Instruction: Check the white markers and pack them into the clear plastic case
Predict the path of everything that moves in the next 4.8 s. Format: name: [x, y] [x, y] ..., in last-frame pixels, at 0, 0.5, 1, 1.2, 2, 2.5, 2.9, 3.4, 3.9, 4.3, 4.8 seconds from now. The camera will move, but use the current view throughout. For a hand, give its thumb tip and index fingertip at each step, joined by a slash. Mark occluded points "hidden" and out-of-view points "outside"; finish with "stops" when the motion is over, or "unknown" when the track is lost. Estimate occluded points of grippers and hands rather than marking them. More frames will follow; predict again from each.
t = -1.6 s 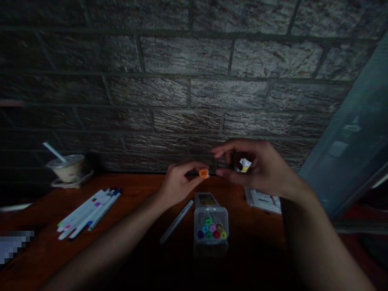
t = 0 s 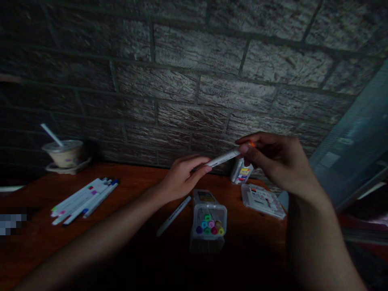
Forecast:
white marker with orange ends: [226, 157] [222, 162] [224, 163] [227, 153] [217, 152] [219, 154] [216, 156] [217, 156] [218, 159] [222, 171] [227, 170]
left hand: [210, 167]/[215, 166] [216, 178]/[214, 173] [213, 176]/[212, 171] [210, 168]/[211, 161] [202, 155]/[200, 151] [206, 166]/[205, 160] [206, 166]/[208, 161] [205, 165]/[207, 160] [207, 167]/[209, 164] [214, 184]/[213, 180] [213, 177]/[208, 184]
right hand: [237, 150]/[236, 151] [234, 157]/[235, 154] [236, 162]/[238, 153] [241, 148]/[244, 139] [232, 156]/[230, 151] [232, 150]/[230, 148] [230, 158]/[228, 151] [231, 159]/[228, 152] [232, 160]/[228, 155] [234, 173]/[230, 164] [238, 175]/[235, 167]

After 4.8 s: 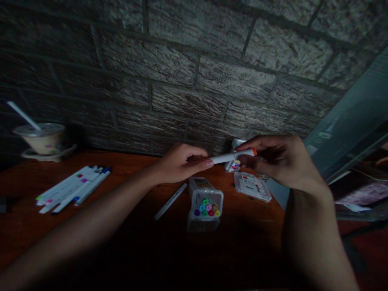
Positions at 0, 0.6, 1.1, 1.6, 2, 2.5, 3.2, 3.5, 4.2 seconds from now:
white marker with orange ends: [226, 158] [258, 200] [229, 203] [215, 206] [214, 205] [211, 201] [211, 201] [211, 201] hidden
left hand: [213, 163]/[207, 170] [210, 164]/[207, 171] [210, 173]/[210, 178] [211, 179]/[208, 184] [213, 180]/[205, 186] [211, 179]/[208, 185] [206, 176]/[207, 179] [201, 176]/[203, 180] [204, 178]/[203, 183]
right hand: [239, 161]/[235, 153] [283, 204]/[282, 197] [257, 214]/[249, 211] [228, 213]/[219, 223] [218, 210]/[210, 208] [223, 206]/[213, 201] [227, 168]/[228, 179] [226, 184]/[225, 188] [214, 205]/[208, 204]

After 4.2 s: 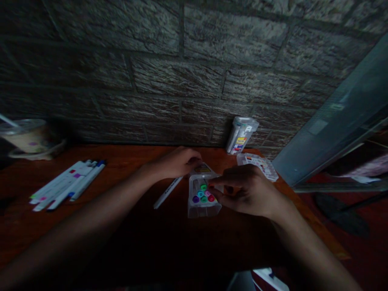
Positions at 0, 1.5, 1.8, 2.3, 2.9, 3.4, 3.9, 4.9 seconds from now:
white marker with black lettering: [169, 191] [169, 191] [169, 191] [169, 191] [169, 191] [169, 171] [204, 159] [199, 158]
left hand: [203, 163]/[203, 168] [202, 163]/[203, 167] [202, 163]/[202, 167] [178, 163]/[182, 166] [168, 171]/[167, 175] [168, 175]/[170, 175] [198, 163]/[203, 158] [185, 160]/[186, 154]
right hand: [214, 191]/[207, 190] [216, 187]/[213, 188] [230, 158]/[226, 169] [221, 160]/[215, 163] [219, 161]/[215, 164] [219, 161]/[214, 164] [219, 157]/[214, 146] [217, 163]/[215, 153]

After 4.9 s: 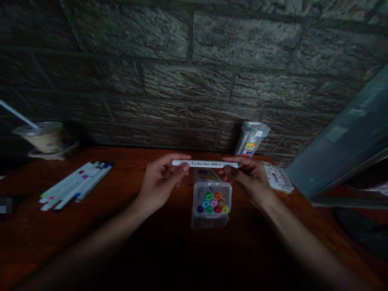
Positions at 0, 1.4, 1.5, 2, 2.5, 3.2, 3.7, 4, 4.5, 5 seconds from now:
left hand: [190, 165]/[192, 159] [190, 164]/[193, 160] [189, 162]/[192, 160] [195, 172]/[195, 165] [191, 165]/[195, 163] [197, 173]/[196, 166] [190, 165]/[194, 163] [187, 161]/[193, 160] [180, 157]/[189, 157] [177, 157]/[189, 156]
right hand: [224, 169]/[223, 159] [226, 165]/[222, 160] [228, 164]/[222, 159] [221, 173]/[222, 163] [227, 166]/[222, 163] [219, 174]/[221, 166] [227, 165]/[223, 167] [228, 163]/[225, 164] [234, 158]/[228, 159] [237, 156]/[228, 156]

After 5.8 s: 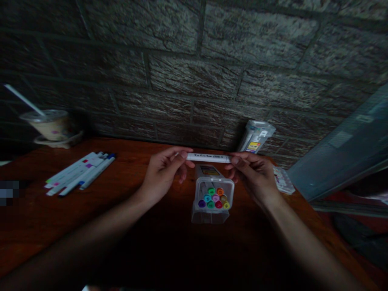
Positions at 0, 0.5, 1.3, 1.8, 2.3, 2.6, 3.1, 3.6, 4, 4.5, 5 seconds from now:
left hand: [190, 152]/[194, 152] [200, 166]/[196, 161] [200, 165]/[194, 161] [192, 155]/[193, 154] [187, 153]/[193, 151] [184, 152]/[191, 151] [182, 151]/[191, 150] [182, 150]/[191, 149] [187, 151]/[192, 151] [198, 163]/[193, 159] [197, 162]/[195, 158]
right hand: [232, 159]/[230, 157] [223, 166]/[229, 163] [223, 166]/[229, 162] [232, 159]/[230, 157] [239, 155]/[230, 153] [241, 154]/[233, 154] [243, 152]/[233, 152] [244, 151]/[232, 152] [237, 152]/[230, 155] [224, 164]/[228, 161] [225, 163]/[230, 161]

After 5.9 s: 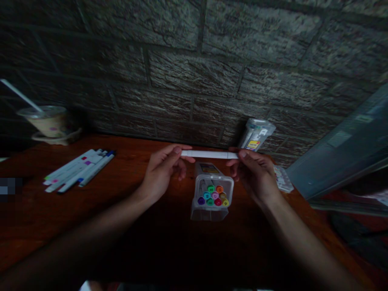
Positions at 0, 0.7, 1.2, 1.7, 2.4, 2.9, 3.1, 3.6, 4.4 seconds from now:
white marker with black lettering: [210, 154] [210, 154] [210, 153] [210, 153] [209, 158] [210, 164] [211, 161] [208, 156] [209, 155]
left hand: [184, 148]/[192, 149] [181, 147]/[190, 149] [182, 145]/[191, 148] [185, 146]/[191, 149] [197, 159]/[194, 156] [201, 166]/[194, 165] [199, 161]/[195, 161] [187, 149]/[192, 149] [180, 147]/[191, 148]
right hand: [239, 152]/[231, 152] [242, 150]/[232, 150] [241, 150]/[232, 150] [241, 149]/[230, 152] [225, 160]/[227, 156] [220, 165]/[229, 163] [225, 160]/[229, 161] [233, 154]/[230, 159] [238, 152]/[229, 150]

